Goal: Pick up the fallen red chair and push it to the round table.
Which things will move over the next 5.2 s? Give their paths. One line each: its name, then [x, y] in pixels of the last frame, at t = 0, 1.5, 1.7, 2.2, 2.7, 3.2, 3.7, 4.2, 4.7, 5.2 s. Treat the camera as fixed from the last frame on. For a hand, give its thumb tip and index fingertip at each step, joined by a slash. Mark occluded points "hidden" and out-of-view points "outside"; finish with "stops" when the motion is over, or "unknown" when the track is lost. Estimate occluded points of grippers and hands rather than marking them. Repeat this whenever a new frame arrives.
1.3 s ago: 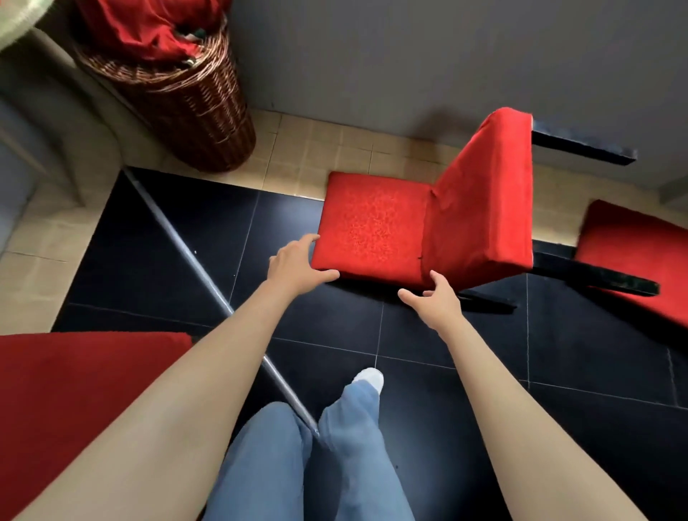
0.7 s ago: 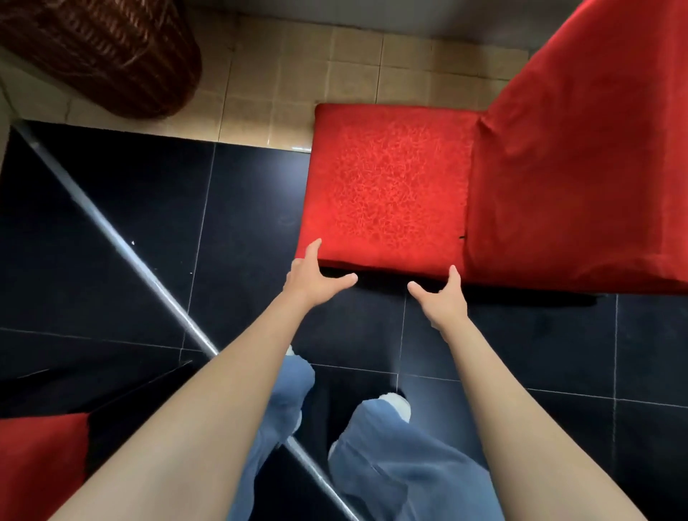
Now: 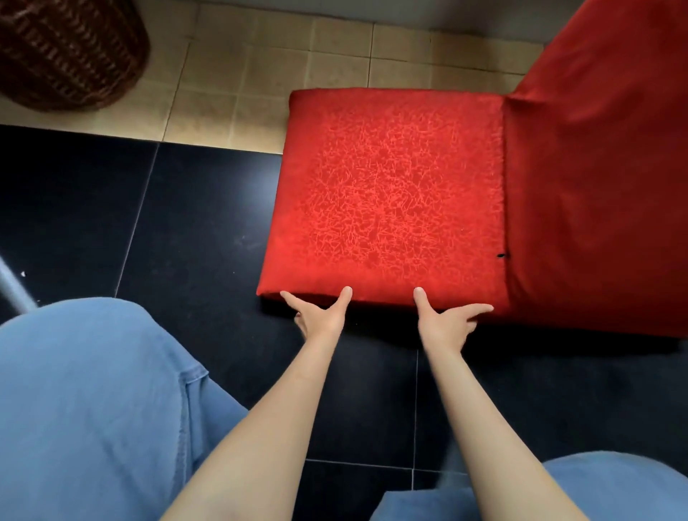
red chair with black legs: [505, 204] [508, 205] [508, 207] [506, 206] [507, 205] [508, 216] [491, 248] [448, 314] [407, 358] [442, 298]
left hand: [350, 287]/[282, 293] [349, 260]/[282, 292] [348, 259]/[284, 292] [348, 261]/[284, 290] [348, 261]/[281, 293] [339, 270]/[261, 311] [286, 301]/[181, 355] [174, 356]/[21, 409] [70, 369]/outside [94, 275]/outside
right hand: [415, 286]/[490, 306] [426, 268]/[500, 317] [427, 269]/[498, 318] [428, 269]/[499, 314] [430, 270]/[502, 315] [436, 275]/[524, 329] [404, 309]/[522, 383] [313, 384]/[452, 511] [238, 423]/outside [246, 318]/[459, 474]

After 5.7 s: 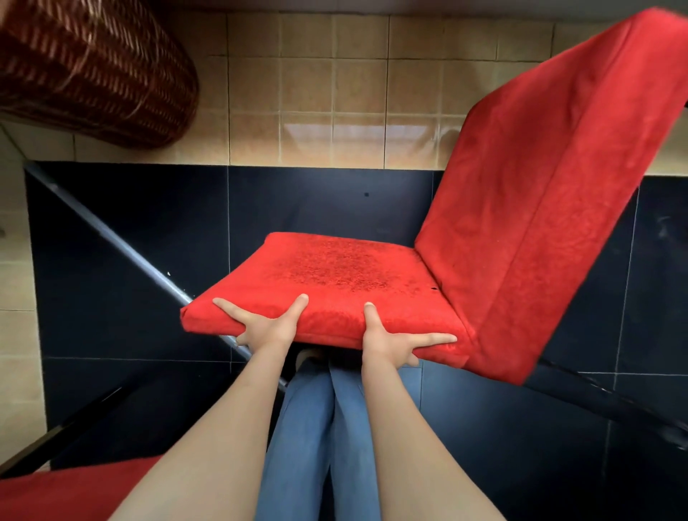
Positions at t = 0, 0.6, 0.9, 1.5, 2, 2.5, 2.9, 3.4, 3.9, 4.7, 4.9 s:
red chair with black legs: [446, 279] [452, 249] [455, 240] [448, 244] [426, 249] [410, 263] [411, 267] [420, 263] [454, 258] [579, 235] [641, 206]
left hand: [308, 293]/[214, 296] [316, 259]/[220, 263] [317, 246]/[220, 251] [295, 280]/[226, 241] [259, 296]/[245, 239] [257, 296]/[231, 245] [255, 296]/[231, 238] [250, 294]/[232, 247] [232, 288]/[217, 244] [273, 229]/[264, 125] [321, 192]/[289, 29]
right hand: [366, 299]/[452, 337] [377, 265]/[465, 303] [381, 253]/[468, 289] [346, 281]/[402, 254] [302, 309]/[322, 239] [305, 303]/[320, 239] [306, 294]/[319, 241] [321, 283]/[329, 264] [340, 277]/[347, 255] [443, 258]/[489, 216] [502, 250]/[580, 205]

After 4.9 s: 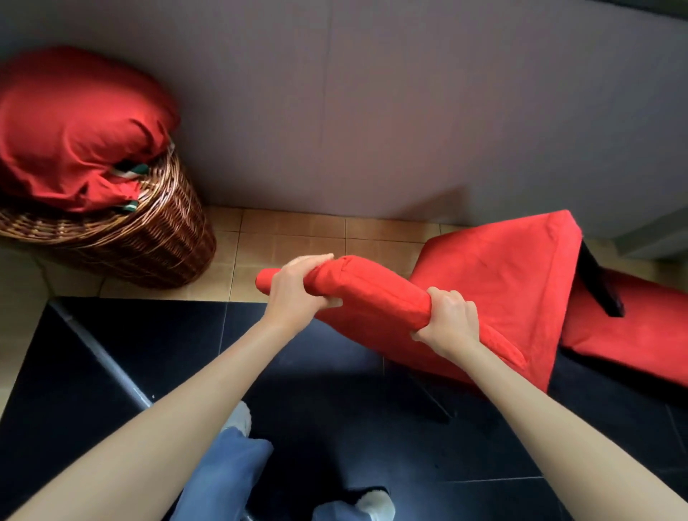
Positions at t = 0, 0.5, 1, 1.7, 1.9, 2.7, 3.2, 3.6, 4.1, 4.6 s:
red chair with black legs: [441, 306] [493, 321] [594, 349] [669, 408] outside outside outside outside outside outside
left hand: [338, 302]/[330, 254] [397, 321]/[399, 268] [532, 341]/[542, 272] [578, 384]/[599, 320] [624, 423]/[641, 352] [665, 489]/[677, 406] [675, 513]/outside outside outside/[637, 514] outside
right hand: [410, 330]/[430, 309] [474, 346]/[500, 325] [568, 381]/[603, 368] [658, 455]/outside outside outside outside outside outside outside

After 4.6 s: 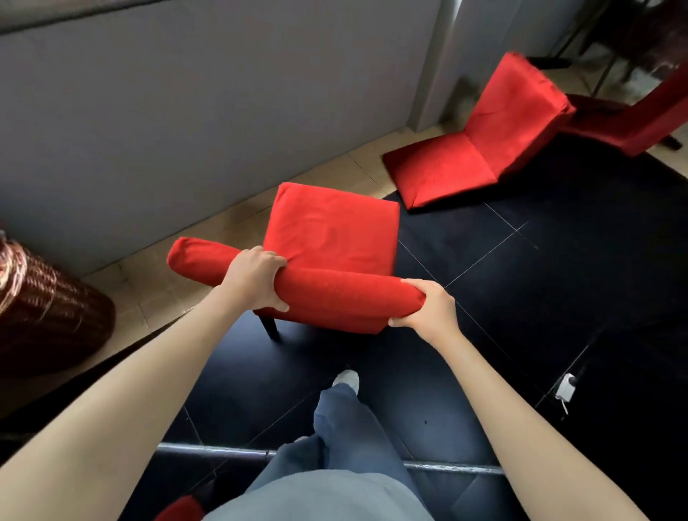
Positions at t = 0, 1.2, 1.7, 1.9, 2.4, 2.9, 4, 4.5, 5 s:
red chair with black legs: [323, 274] [274, 312] [260, 294] [260, 294] [260, 294] [260, 294] [260, 294] hidden hidden
left hand: [289, 312]/[279, 278] [304, 349]/[297, 290] [399, 287]/[392, 246] [454, 256]/[444, 224] [506, 202]/[489, 181] [502, 145]/[486, 132] [477, 131]/[456, 134] [453, 173]/[433, 175] [444, 194]/[426, 199]
right hand: [387, 325]/[399, 282] [381, 371]/[397, 286] [452, 318]/[475, 254] [501, 287]/[524, 231] [557, 216]/[573, 178] [547, 154]/[558, 126] [500, 130]/[502, 127] [471, 168]/[477, 165] [464, 181]/[478, 175]

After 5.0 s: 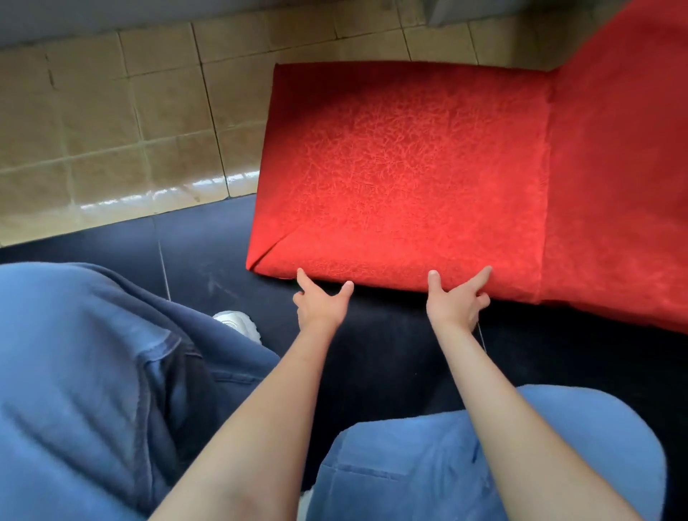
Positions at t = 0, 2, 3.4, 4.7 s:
red chair with black legs: [543, 188] [543, 195] [549, 199] [450, 355]
left hand: [350, 283]/[297, 269] [367, 245]/[303, 277] [324, 228]/[243, 271] [144, 309]/[2, 346]
right hand: [430, 270]/[490, 267] [434, 252]/[472, 295] [416, 245]/[485, 313] [277, 362]/[368, 488]

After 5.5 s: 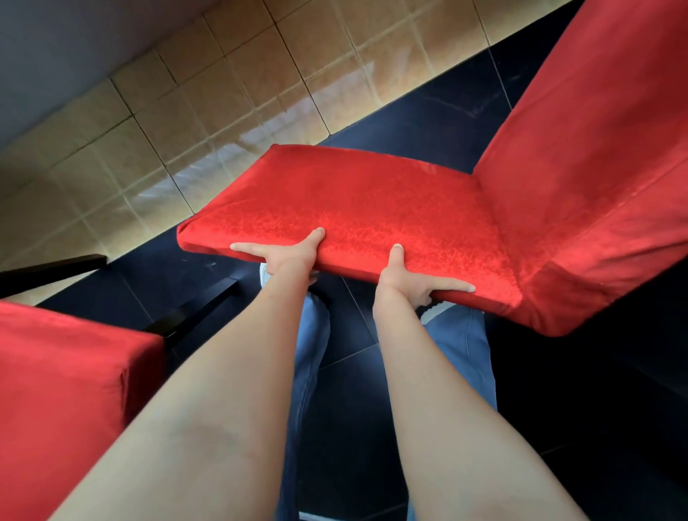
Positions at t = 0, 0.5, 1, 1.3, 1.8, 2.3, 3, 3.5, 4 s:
red chair with black legs: [505, 231] [539, 184] [557, 145] [564, 144] [558, 142] [501, 144] [469, 140] [500, 142] [547, 116]
left hand: [319, 228]/[245, 251] [338, 164]/[266, 190] [343, 134]/[275, 171] [341, 146]/[244, 156] [267, 193]/[232, 136] [240, 196]/[226, 129] [224, 187]/[215, 141] [227, 183]/[214, 141] [236, 170]/[209, 116]
right hand: [399, 242]/[467, 291] [425, 176]/[505, 214] [434, 143]/[520, 167] [431, 144]/[511, 156] [349, 195]/[383, 132] [306, 191]/[319, 123] [318, 177]/[331, 142] [335, 171]/[340, 145] [350, 165]/[361, 117]

